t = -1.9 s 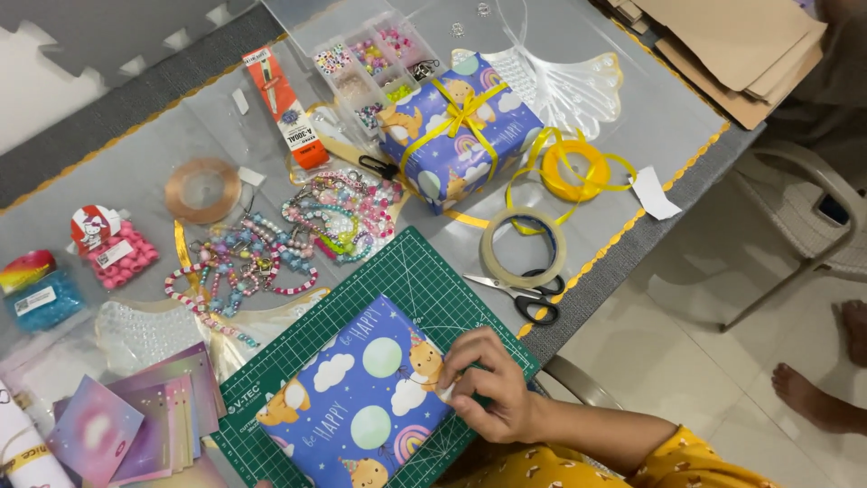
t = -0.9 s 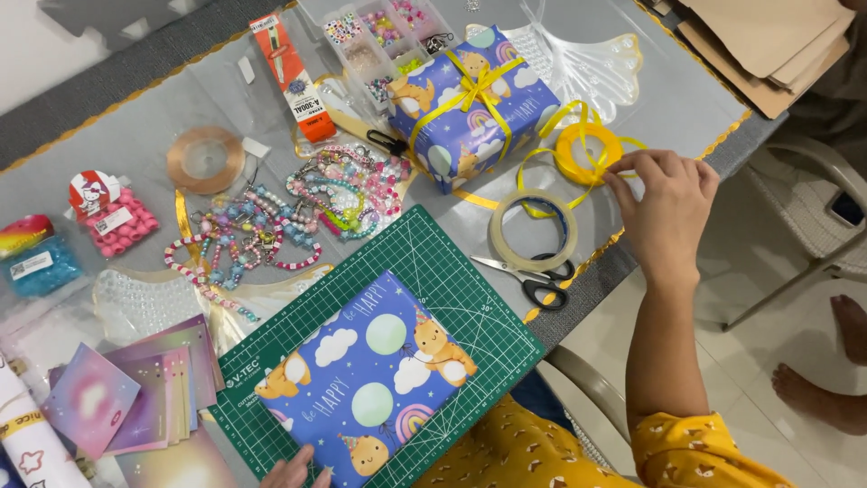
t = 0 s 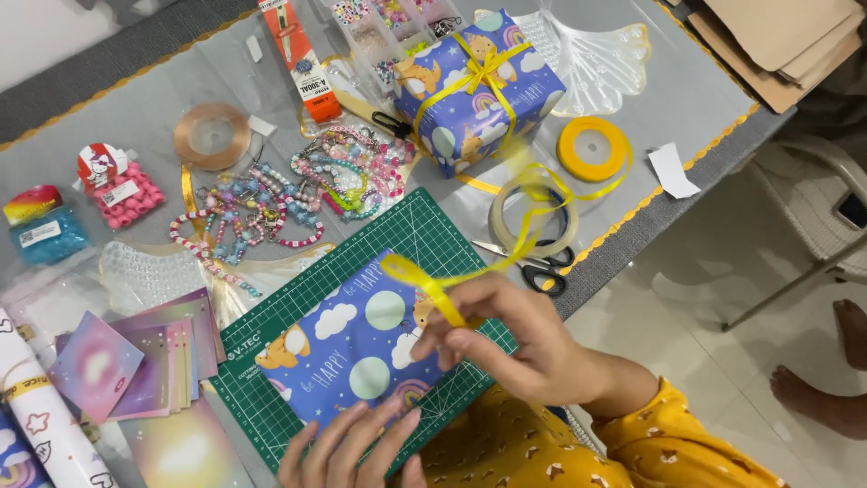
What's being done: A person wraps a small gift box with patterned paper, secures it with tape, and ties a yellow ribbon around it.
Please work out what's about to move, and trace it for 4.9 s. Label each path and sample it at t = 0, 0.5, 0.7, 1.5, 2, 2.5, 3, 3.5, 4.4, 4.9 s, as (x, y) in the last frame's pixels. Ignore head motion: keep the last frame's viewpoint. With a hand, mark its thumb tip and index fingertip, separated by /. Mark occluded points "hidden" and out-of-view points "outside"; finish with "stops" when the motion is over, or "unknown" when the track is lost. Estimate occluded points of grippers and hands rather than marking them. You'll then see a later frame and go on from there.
yellow satin ribbon: (454, 301) (436, 398) (426, 412) (451, 294) (415, 339) (362, 370) (355, 353) (369, 361) (343, 385) (352, 371)
left hand: (413, 455)/(413, 409) (451, 466)/(450, 451) (309, 487)/(327, 439) (229, 486)/(252, 445) (315, 411)/(317, 392) (291, 419)/(305, 379) (277, 424)/(279, 425) (281, 424)/(282, 425) (278, 422)/(276, 422) (274, 426)/(273, 423)
right hand: (456, 338)/(439, 317) (444, 467)/(468, 442) (468, 400)/(469, 381) (654, 87)/(641, 86) (584, 165)/(585, 131) (420, 333)/(418, 330) (450, 277)/(455, 277) (461, 267)/(459, 266) (413, 357)/(404, 342) (443, 341)/(427, 313)

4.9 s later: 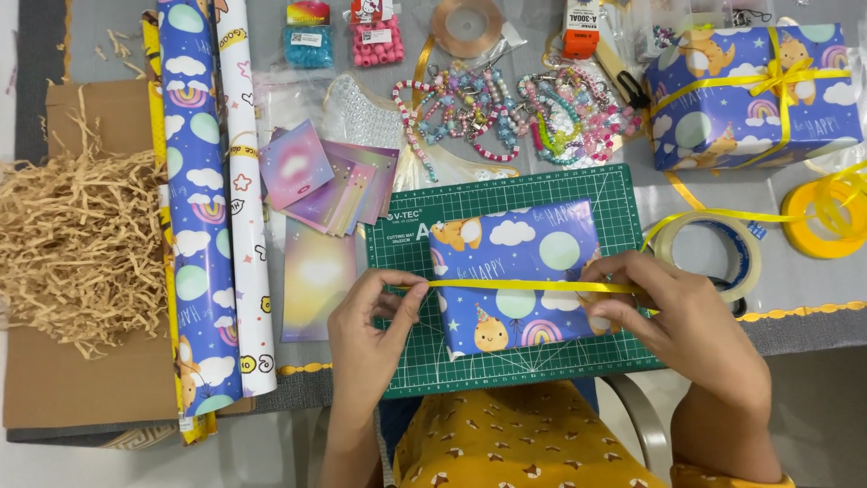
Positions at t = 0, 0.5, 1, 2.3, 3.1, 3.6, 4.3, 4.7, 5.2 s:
flat gift box in blue patterned paper: (522, 278) (522, 278) (522, 278) (549, 243) (501, 275) (515, 274) (515, 274) (493, 273) (495, 273)
yellow satin ribbon: (522, 285) (527, 264) (542, 253) (402, 305) (628, 261) (444, 265) (427, 286) (479, 285) (592, 249)
left hand: (423, 292)/(418, 289) (414, 282)/(415, 277) (520, 271)/(509, 269) (459, 265)/(458, 278) (416, 293)/(418, 313) (423, 302)/(426, 292) (384, 290)/(393, 288) (447, 289)/(452, 294) (436, 274)/(450, 274)
right hand: (598, 309)/(590, 278) (599, 278)/(590, 268) (577, 239)/(586, 233) (678, 371)/(603, 175) (482, 351)/(459, 252) (604, 282)/(604, 229) (631, 258)/(636, 252) (592, 256)/(592, 252) (634, 249)/(621, 254)

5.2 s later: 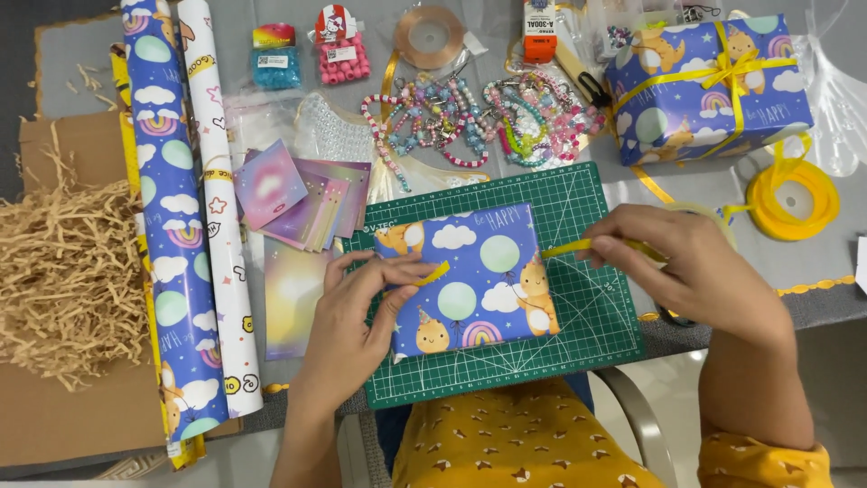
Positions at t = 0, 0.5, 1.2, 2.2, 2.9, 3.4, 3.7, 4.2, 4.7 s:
flat gift box in blue patterned paper: (466, 281) (479, 285) (479, 285) (495, 273) (427, 302) (455, 310) (460, 309) (474, 308) (480, 304)
yellow satin ribbon: (558, 251) (485, 281) (494, 276) (356, 291) (444, 308) (437, 334) (350, 312) (309, 315) (512, 315)
left hand: (408, 285)/(423, 285) (459, 287)/(461, 285) (478, 278)/(477, 276) (287, 285)/(289, 291) (367, 279)/(367, 282) (361, 303)/(369, 307) (305, 298)/(305, 301) (218, 314)/(212, 322) (469, 350)/(474, 345)
right hand: (599, 249)/(588, 254) (508, 273)/(506, 270) (498, 237)/(493, 249) (519, 287)/(528, 292) (430, 312)/(431, 297) (411, 336)/(427, 321) (404, 336)/(414, 326) (431, 332)/(438, 328) (514, 291)/(518, 281)

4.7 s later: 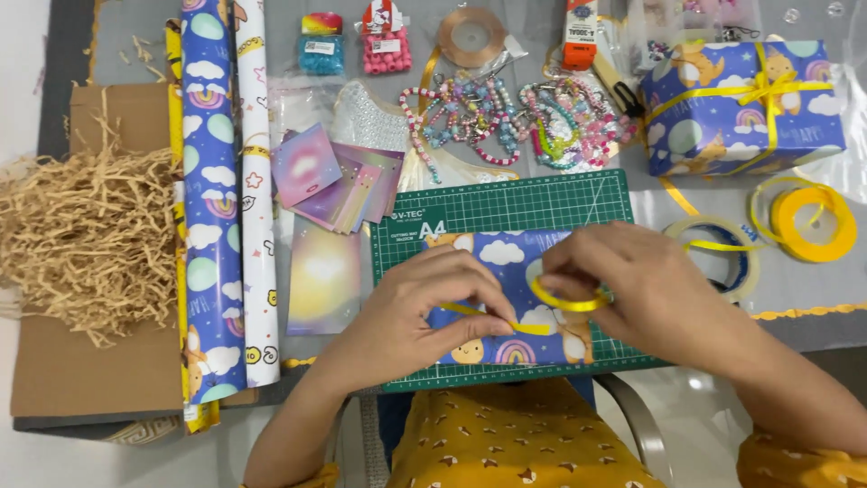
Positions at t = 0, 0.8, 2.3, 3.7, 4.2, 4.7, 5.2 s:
yellow satin ribbon: (549, 301) (559, 277) (519, 282) (500, 270) (497, 270) (500, 281) (500, 273)
left hand: (509, 328)/(513, 325) (566, 301)/(557, 280) (500, 296)/(507, 285) (503, 292)/(499, 292) (502, 300)/(496, 287) (491, 304)/(483, 290) (498, 285)/(500, 287)
right hand: (548, 281)/(554, 272) (577, 286)/(548, 267) (576, 283)/(580, 277) (535, 284)/(540, 286) (527, 299)/(524, 283) (524, 285)/(527, 269) (502, 257)/(504, 257)

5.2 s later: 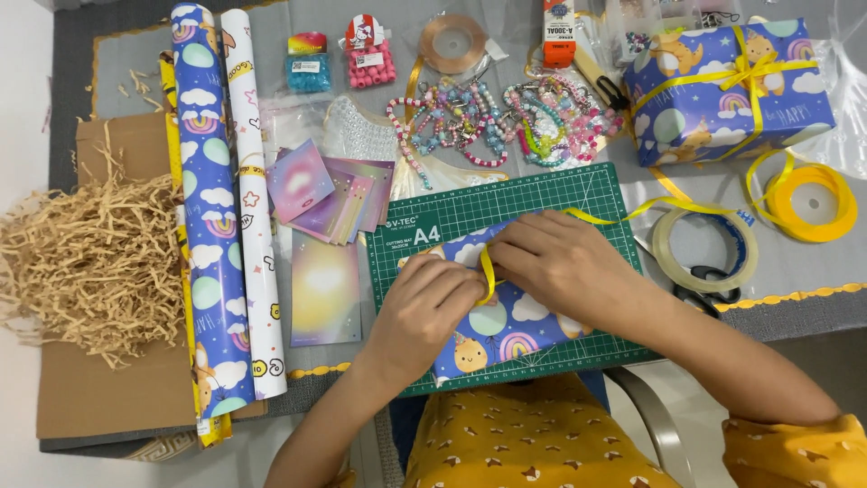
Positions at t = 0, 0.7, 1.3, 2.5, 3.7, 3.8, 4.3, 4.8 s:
flat gift box in blue patterned paper: (494, 296) (494, 296) (494, 296) (494, 296) (477, 291) (471, 289) (464, 287) (477, 281)
yellow satin ribbon: (488, 274) (493, 266) (514, 272) (492, 297) (456, 286) (447, 287) (438, 289) (446, 289)
left hand: (486, 285)/(488, 287) (490, 278)/(490, 288) (495, 282)/(485, 271) (482, 282)/(466, 278) (421, 264)/(427, 270) (410, 267)/(417, 270) (396, 269)/(404, 277) (408, 263)/(416, 271)
right hand: (490, 258)/(492, 258) (488, 246)/(490, 248) (521, 294)/(500, 287) (523, 388)/(512, 371) (520, 345)/(514, 364) (522, 342)/(517, 366) (525, 339)/(538, 333) (539, 379)/(542, 369)

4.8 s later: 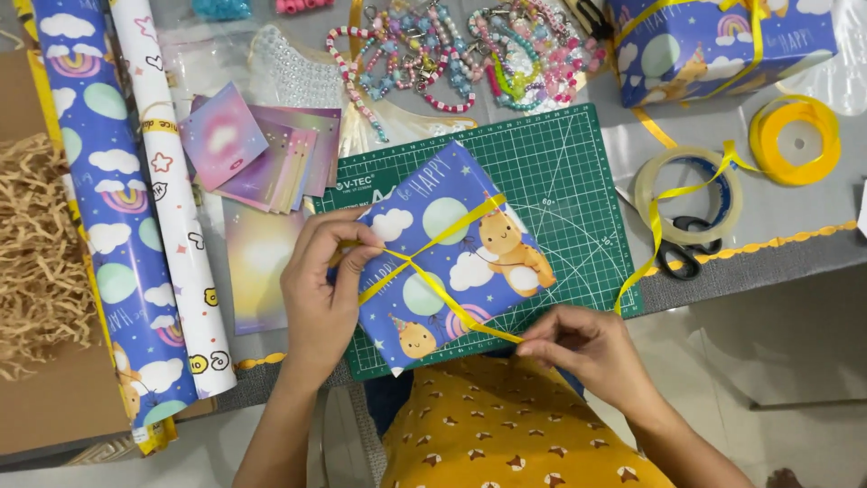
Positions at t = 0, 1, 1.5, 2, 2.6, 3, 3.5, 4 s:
flat gift box in blue patterned paper: (447, 258) (438, 274) (480, 265) stops
yellow satin ribbon: (412, 263) (406, 276) (451, 262) (474, 266) (470, 253) (465, 251) (473, 250) (478, 249)
left hand: (363, 237)/(374, 246) (365, 243)/(374, 254) (415, 226)/(419, 236) (451, 229)/(449, 237) (436, 211)/(438, 219) (450, 215)/(447, 207) (462, 222)/(460, 212) (453, 220)/(464, 209)
right hand: (518, 352)/(521, 340) (478, 222)/(482, 225) (462, 189)/(461, 183) (464, 166)/(466, 168) (475, 203)/(476, 200) (499, 249)/(488, 261) (526, 222)/(543, 237) (727, 239)/(725, 230)

